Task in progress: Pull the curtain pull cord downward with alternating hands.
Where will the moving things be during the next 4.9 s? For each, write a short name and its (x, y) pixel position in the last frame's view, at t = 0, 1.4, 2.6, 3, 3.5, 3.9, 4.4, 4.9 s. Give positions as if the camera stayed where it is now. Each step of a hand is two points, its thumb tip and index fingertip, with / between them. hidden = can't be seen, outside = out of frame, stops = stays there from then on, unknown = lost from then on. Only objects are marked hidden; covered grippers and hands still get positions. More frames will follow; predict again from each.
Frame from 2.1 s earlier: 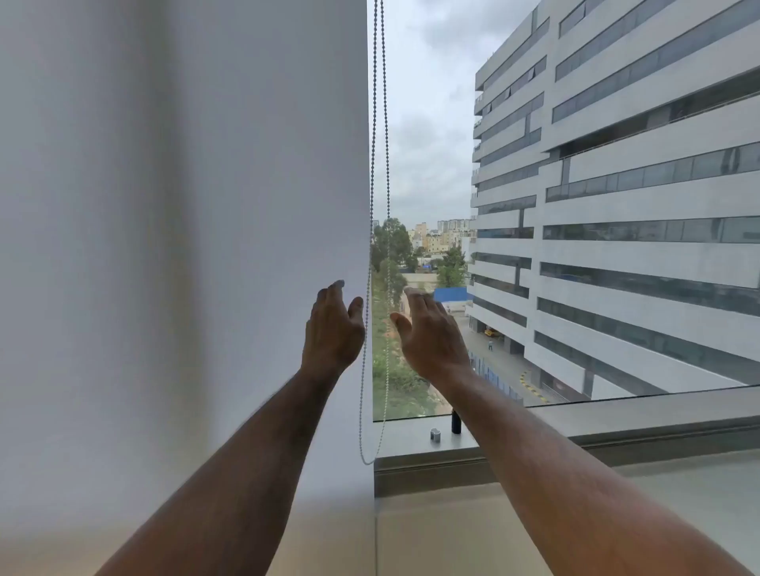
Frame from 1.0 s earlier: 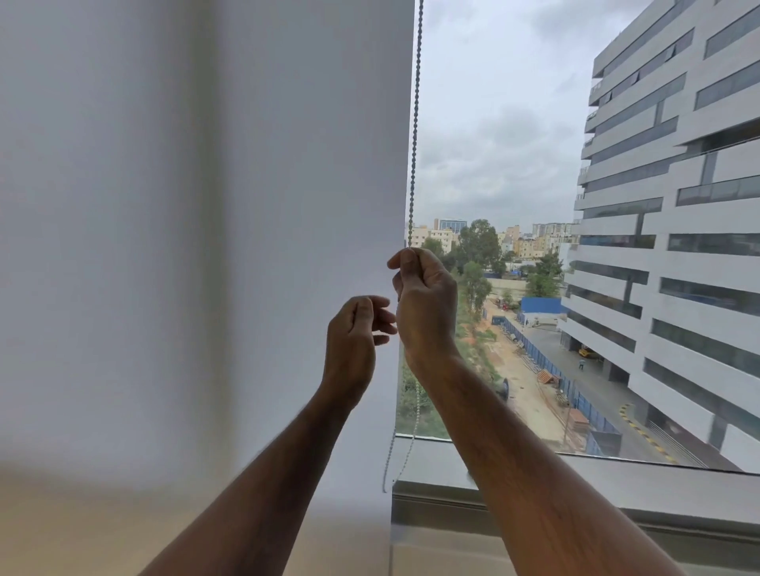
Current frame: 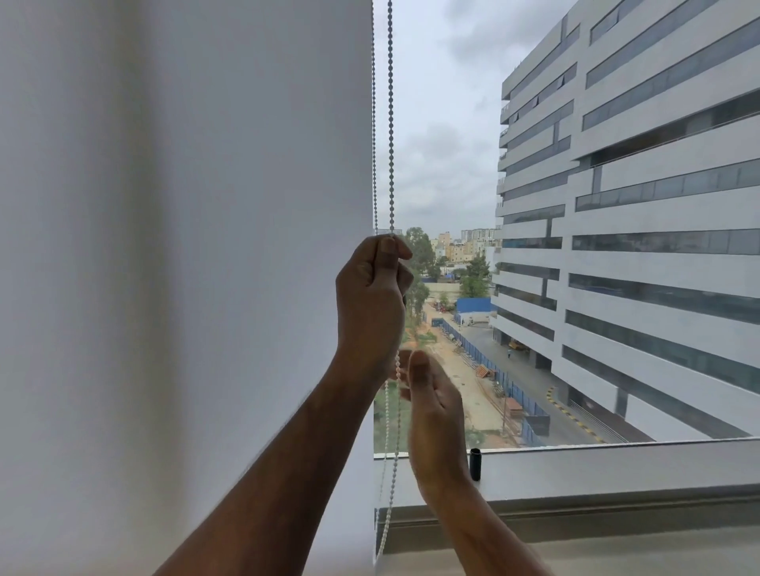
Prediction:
white roller blind: (186, 285) (182, 312) (179, 301) (185, 300) (194, 288) (192, 279) (177, 268) (176, 259)
left hand: (384, 251)/(410, 263) (356, 204)/(387, 204) (378, 299)/(402, 308) (353, 269)/(377, 258) (378, 166)/(402, 161) (380, 217)/(401, 224) (383, 278)/(406, 289) (370, 264)/(401, 264)
right hand: (417, 346)/(388, 349) (382, 311)/(358, 323) (389, 178)/(366, 175) (400, 224)/(380, 233) (392, 305)/(374, 318) (412, 299)/(382, 314) (393, 154)/(374, 161) (400, 193)/(377, 200)

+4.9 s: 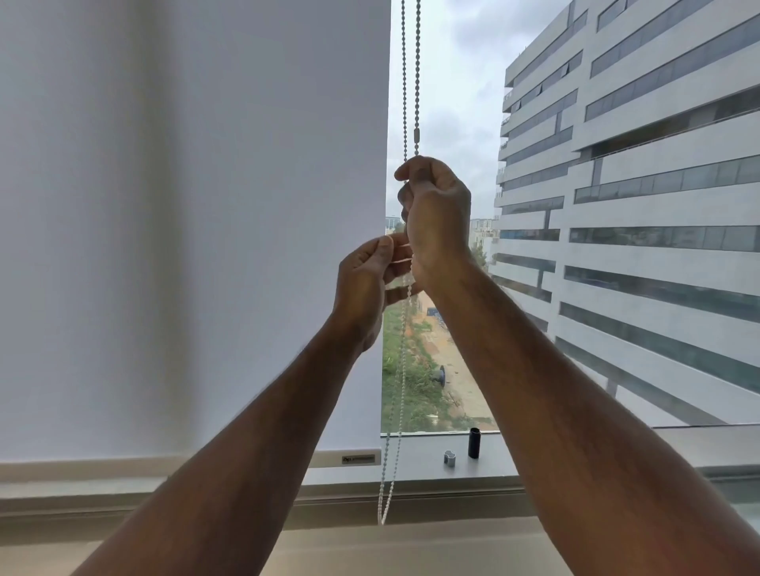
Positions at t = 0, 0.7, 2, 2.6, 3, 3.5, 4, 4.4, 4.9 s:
white beaded pull cord: (410, 261) (402, 260) (395, 260) (396, 257) (395, 273) (407, 258) (404, 261) stops
white roller blind: (192, 235) (205, 217) (194, 185) (203, 165) (207, 154) (210, 140) (219, 128) (229, 109) (223, 85)
left hand: (386, 244)/(416, 245) (399, 144)/(424, 141) (371, 253)/(402, 265) (385, 137)/(414, 138) (388, 189)/(413, 197) (404, 269)/(425, 283) (379, 255)/(409, 258) (378, 155)/(410, 154) (397, 197)/(419, 206)
right hand: (419, 173)/(397, 180) (402, 293)/(381, 302) (401, 175)/(378, 173) (397, 279)/(376, 286) (408, 299)/(377, 311) (422, 156)/(402, 156) (409, 209)/(389, 220) (407, 277)/(389, 294) (418, 312)/(388, 326)

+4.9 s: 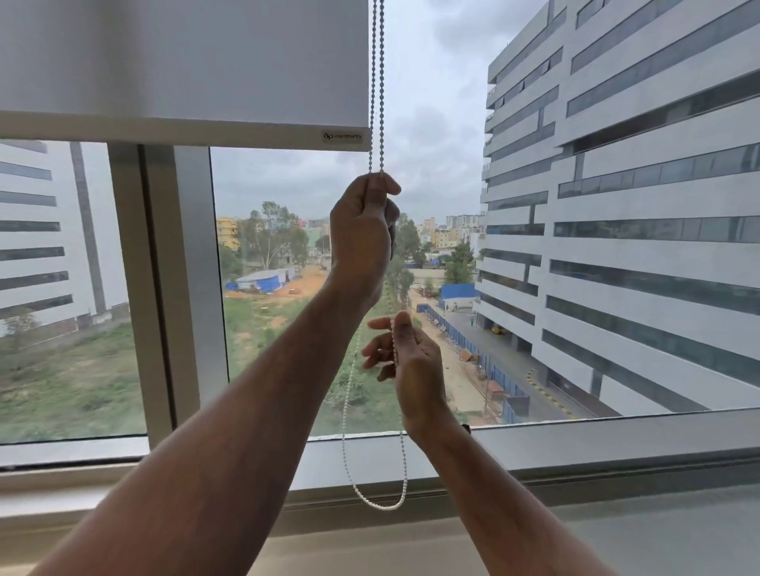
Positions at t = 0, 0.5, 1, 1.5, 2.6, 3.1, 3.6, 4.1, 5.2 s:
white roller blind: (184, 72) (174, 47) (176, 32) (284, 9) hidden hidden hidden hidden hidden
left hand: (376, 191)/(398, 200) (378, 268)/(398, 279) (366, 259)/(394, 267) (366, 140)/(391, 140) (376, 278)/(396, 290) (363, 289)/(391, 292) (366, 159)/(389, 157) (368, 212)/(389, 218) (380, 290)/(397, 301)
right hand: (402, 310)/(370, 325) (401, 159)/(376, 154) (394, 196)/(373, 208) (384, 303)/(366, 315) (389, 154)/(369, 148) (391, 213)/(372, 224) (383, 311)/(366, 318) (400, 308)/(366, 327) (380, 202)/(378, 230)

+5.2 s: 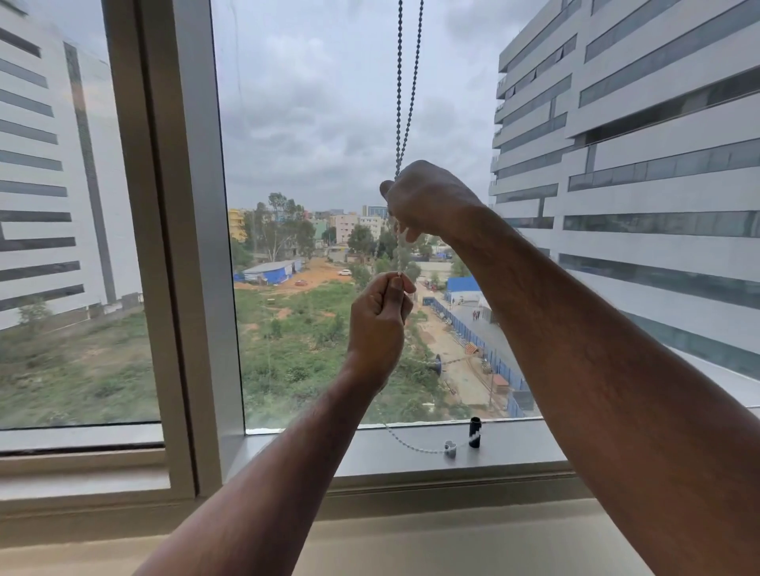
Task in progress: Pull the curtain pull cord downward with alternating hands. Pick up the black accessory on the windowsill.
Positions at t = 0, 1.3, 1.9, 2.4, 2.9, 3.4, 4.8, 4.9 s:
white beaded pull cord: (399, 249) (401, 250) (400, 258) (396, 252) (411, 258) (404, 273) (444, 339) (444, 339)
left hand: (394, 282)/(412, 293) (386, 143)/(423, 150) (397, 212)/(418, 221) (392, 308)/(412, 322) (400, 312)/(419, 327) (393, 351)/(418, 353) (461, 459)/(455, 440) (457, 451)/(451, 430)
right hand: (395, 192)/(393, 220) (402, 302)/(385, 315) (440, 257)/(408, 272) (414, 174)/(395, 171) (410, 196)/(390, 191) (415, 247)/(394, 250) (488, 445)/(496, 434) (481, 439)/(490, 425)

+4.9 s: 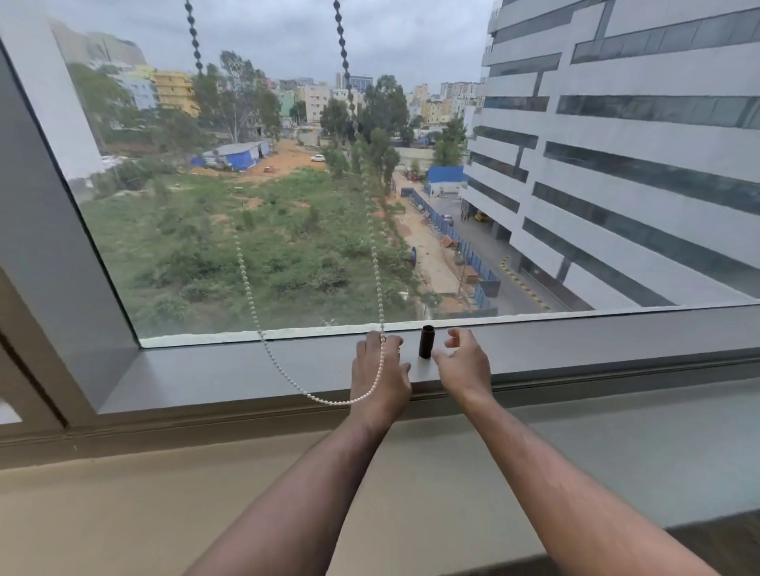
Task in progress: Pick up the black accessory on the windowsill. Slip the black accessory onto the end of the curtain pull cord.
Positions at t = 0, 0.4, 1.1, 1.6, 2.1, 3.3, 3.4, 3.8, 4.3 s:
white beaded pull cord: (369, 226) (369, 226) (369, 226) (277, 252) (319, 253) (329, 286) (328, 287) (331, 289) (335, 284)
black cylindrical cord weight: (426, 342) (428, 340) (399, 391) (318, 391) (354, 396) (353, 477) (352, 477) (352, 484) (350, 490)
small clear plastic cord clip: hidden (400, 359) (151, 395) (270, 410) (299, 426) (321, 454) (319, 456) (321, 465) (326, 455)
left hand: (405, 365)/(399, 341) (392, 360)/(398, 348) (162, 387)/(168, 362) (283, 393)/(301, 385) (317, 416)/(327, 396) (331, 441)/(340, 414) (330, 444)/(339, 416) (332, 447)/(341, 419) (333, 442)/(346, 421)
right hand: (434, 350)/(448, 334) (419, 346)/(423, 335) (390, 397)/(384, 381) (286, 379)/(292, 358) (324, 374)/(327, 381) (371, 452)/(359, 437) (373, 452)/(359, 438) (379, 448)/(354, 448) (376, 440)/(335, 437)

